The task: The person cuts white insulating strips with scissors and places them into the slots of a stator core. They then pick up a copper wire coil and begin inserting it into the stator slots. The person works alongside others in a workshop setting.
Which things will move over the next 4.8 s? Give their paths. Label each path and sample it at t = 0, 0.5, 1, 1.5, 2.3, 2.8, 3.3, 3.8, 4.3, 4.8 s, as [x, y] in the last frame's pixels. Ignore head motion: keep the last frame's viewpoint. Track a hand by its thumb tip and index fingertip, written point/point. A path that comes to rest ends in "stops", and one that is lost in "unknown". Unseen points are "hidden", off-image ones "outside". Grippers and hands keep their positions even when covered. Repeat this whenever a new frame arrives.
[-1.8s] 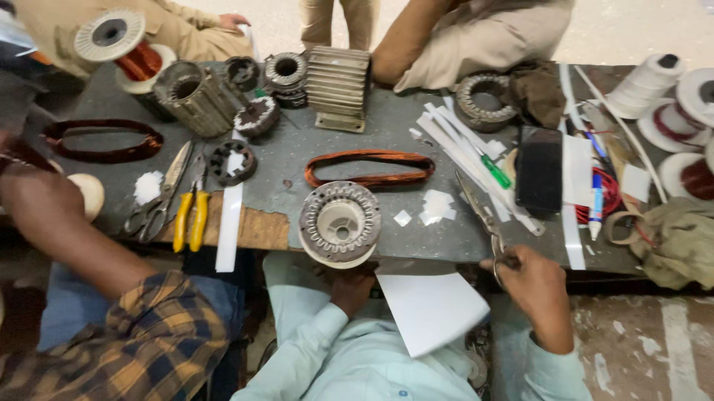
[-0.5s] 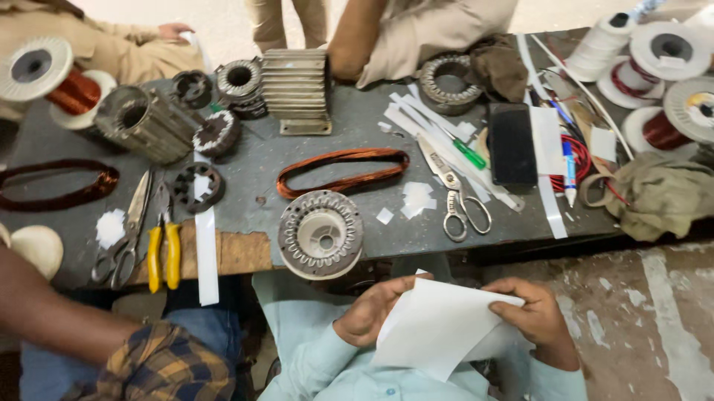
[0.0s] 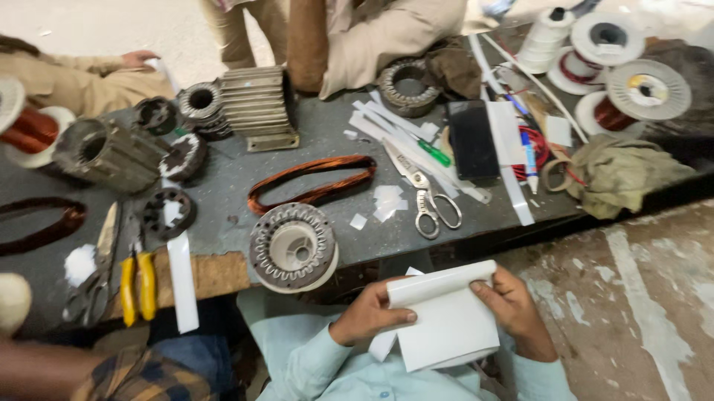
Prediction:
large silver scissors: [421, 187] [421, 187] [421, 187] [421, 187] [421, 187] [421, 187] [421, 187] [421, 187] [435, 210] [431, 232]
white insulating sheet: [446, 315] [462, 284] [440, 292] [457, 275] [474, 282] [504, 252] outside hidden hidden hidden
white insulating strip: [383, 343] [382, 306] [382, 266] [406, 278] [389, 282] [415, 271] [400, 281] [428, 301] [390, 269] [403, 271]
left hand: [410, 308]/[416, 286] [409, 306]/[422, 291] [404, 291]/[402, 268] [402, 284]/[413, 274] [432, 323]/[439, 285] [423, 306]/[424, 267] [397, 302]/[409, 278] [410, 304]/[424, 293] [387, 268]/[389, 252] [398, 273]/[400, 241]
right hand: [472, 290]/[466, 271] [455, 293]/[458, 267] [458, 289]/[456, 279] [511, 304]/[475, 275] [452, 287]/[453, 265] [486, 262]/[488, 260] [699, 185]/[709, 202] [439, 222]/[447, 207] [444, 226]/[447, 211] [419, 267]/[416, 259]

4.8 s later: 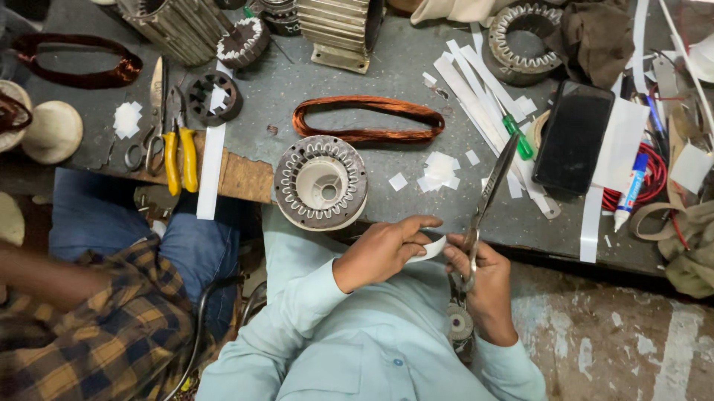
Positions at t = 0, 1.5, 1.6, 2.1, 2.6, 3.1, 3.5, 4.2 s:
large silver scissors: [476, 223] [487, 231] [485, 232] [442, 278] [443, 279] [438, 276] [442, 278] [449, 274]
white insulating strip: [428, 250] [434, 251] [434, 250] [422, 230] [415, 231] [424, 231] [416, 235] [424, 233]
left hand: [423, 251]/[439, 220] [422, 255]/[427, 242] [421, 253]/[426, 241] [414, 230]/[416, 222] [413, 229]/[415, 221] [422, 228]/[419, 222] [418, 229]/[414, 224] [415, 238]/[419, 226]
right hand: [447, 252]/[447, 242] [452, 250]/[450, 249] [454, 254]/[450, 254] [439, 322]/[442, 314] [440, 318]/[446, 318] [437, 316]/[441, 313] [440, 314]/[446, 315] [441, 305]/[434, 300]

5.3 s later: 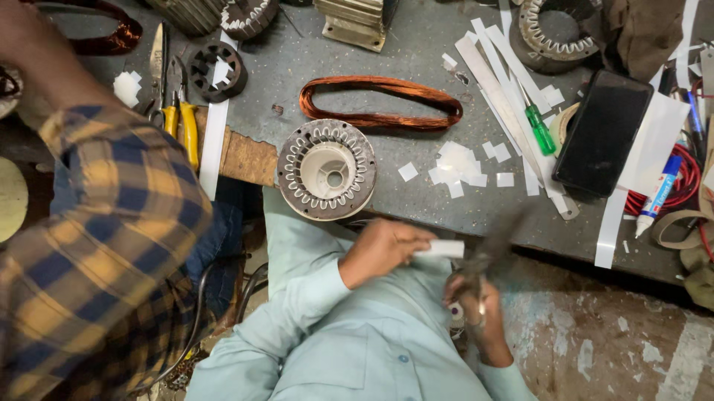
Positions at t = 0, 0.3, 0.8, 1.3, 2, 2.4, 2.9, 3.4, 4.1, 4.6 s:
large silver scissors: [480, 265] [443, 269] [447, 271] [444, 268] [536, 267] [551, 273] [583, 230] [516, 187] [509, 179] [509, 179]
white insulating strip: [442, 248] [431, 224] [420, 223] [433, 225] [472, 269] [460, 263] [533, 193] [491, 170] stops
left hand: [426, 247]/[434, 237] [417, 226]/[423, 214] [414, 224]/[419, 213] [427, 223]/[428, 215] [465, 212]/[483, 205] [490, 157]/[495, 148] [471, 202]/[483, 185] [409, 318]/[432, 315] [325, 275]/[324, 262] [347, 260]/[360, 243]
right hand: [457, 290]/[451, 287] [436, 309]/[438, 304] [438, 308]/[443, 307] [438, 306]/[445, 306] [488, 279]/[487, 276] [498, 284]/[495, 282] [538, 224]/[540, 222] [505, 226]/[528, 223] [403, 171]/[410, 162] [368, 263]/[364, 251]

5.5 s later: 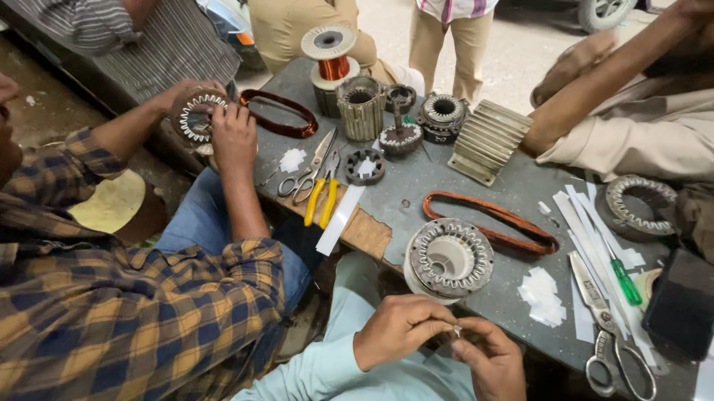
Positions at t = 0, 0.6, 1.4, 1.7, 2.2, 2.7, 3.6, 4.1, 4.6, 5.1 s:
small white insulation piece: [456, 331] [483, 319] [454, 263] hidden hidden hidden hidden hidden hidden hidden
slotted ring stator core: [451, 257] [457, 250] [442, 251] [442, 251] [448, 256] [463, 259] [468, 261] stops
copper wire coil: [491, 223] [491, 223] [491, 223] [491, 223] [491, 223] [491, 223] [491, 223] [491, 223] [491, 223] [475, 213]
left hand: [451, 330]/[453, 321] [440, 286]/[452, 262] [424, 269]/[432, 250] [424, 270]/[432, 250] [435, 280]/[441, 256] [450, 288]/[459, 261] [457, 303]/[462, 261] [403, 228]/[403, 211] [410, 187]/[413, 182] [429, 186]/[436, 181]
right hand: [461, 342]/[461, 326] [490, 332]/[491, 322] [459, 270]/[461, 262] [460, 267]/[468, 261] [472, 282]/[471, 268] [487, 290]/[493, 271] [488, 291]/[496, 271] [514, 289]/[525, 268] [506, 180]/[504, 171] [437, 197]/[433, 195]

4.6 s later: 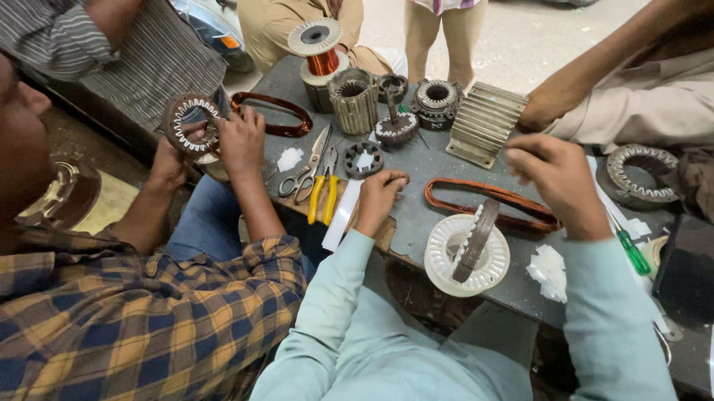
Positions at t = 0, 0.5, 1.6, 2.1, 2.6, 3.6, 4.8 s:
copper wire coil: [492, 205] [477, 195] [471, 197] [466, 195] [485, 205] [481, 200] [496, 197]
left hand: [410, 175]/[413, 170] [429, 172]/[436, 166] [436, 183]/[432, 179] [416, 196]/[415, 190] [358, 233]/[358, 228] [384, 219]/[384, 207] [491, 184]/[489, 176]
right hand: [506, 158]/[503, 150] [438, 182]/[434, 181] [453, 175]/[453, 174] [446, 178]/[447, 176] [451, 165]/[447, 145] [500, 194]/[495, 180] [498, 192]/[502, 186]

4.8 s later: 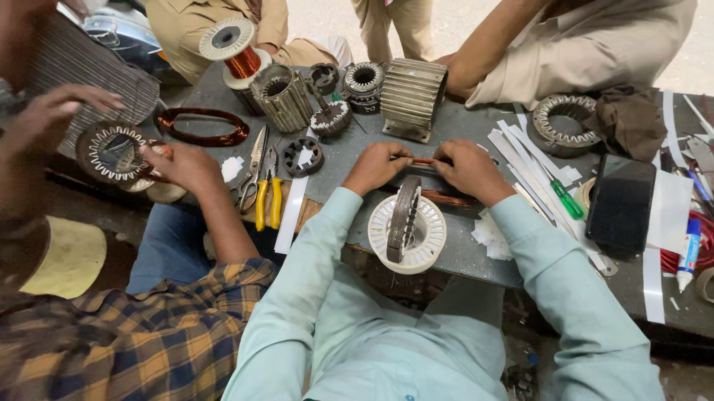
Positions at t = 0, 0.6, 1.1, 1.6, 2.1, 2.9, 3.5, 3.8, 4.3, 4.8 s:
copper wire coil: [422, 169] [427, 172] [433, 168] [436, 155] [406, 125] [328, 161] [318, 203] [338, 219] [426, 220] [435, 225]
left hand: [420, 157]/[418, 149] [423, 152]/[422, 144] [427, 162]/[429, 141] [396, 155]/[400, 141] [345, 132]/[343, 93] [350, 247]/[321, 203] [346, 234]/[346, 179] [370, 241]/[375, 196] [381, 240]/[387, 207] [379, 240]/[390, 234]
right hand: [430, 164]/[434, 157] [433, 174]/[438, 162] [434, 161]/[444, 156] [483, 149]/[480, 137] [523, 47]/[507, 68] [371, 144]/[368, 134] [425, 235]/[418, 210] [434, 247]/[428, 229] [489, 246]/[498, 236] [432, 254]/[432, 236]

